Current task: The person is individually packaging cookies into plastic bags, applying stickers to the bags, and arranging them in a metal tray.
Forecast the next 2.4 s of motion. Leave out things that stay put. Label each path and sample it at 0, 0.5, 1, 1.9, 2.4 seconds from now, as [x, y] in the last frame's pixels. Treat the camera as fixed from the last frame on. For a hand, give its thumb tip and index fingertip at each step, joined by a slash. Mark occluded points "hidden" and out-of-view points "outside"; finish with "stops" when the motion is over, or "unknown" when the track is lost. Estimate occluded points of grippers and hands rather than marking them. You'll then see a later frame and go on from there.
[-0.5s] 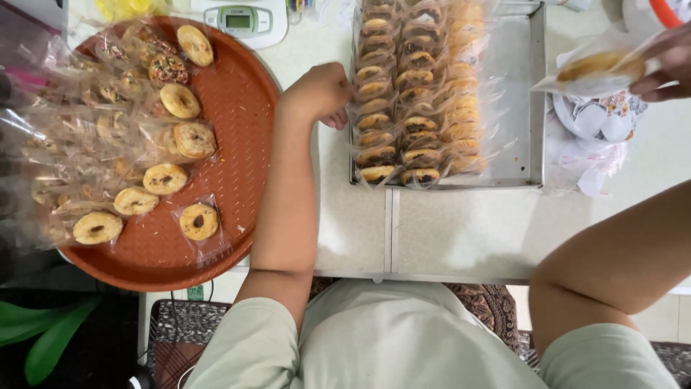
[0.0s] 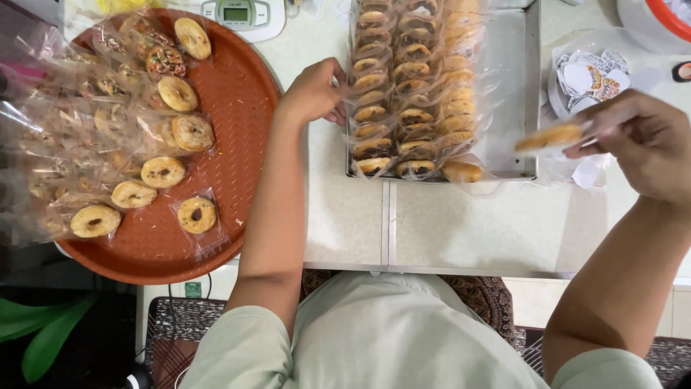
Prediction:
bagged plain cookie: [552, 137] [511, 193] [452, 130] [440, 149] [440, 149]
rectangular metal tray of bagged cookies: [444, 86] [422, 70] stops
left hand: [355, 91]/[348, 87] [326, 71]/[322, 70] [297, 71]/[311, 73] [257, 82]/[255, 83] [223, 49]/[188, 21]
right hand: [599, 127]/[595, 132] [547, 185]/[537, 187] [492, 135]/[490, 132] [494, 142]/[495, 125] [560, 132]/[579, 53]

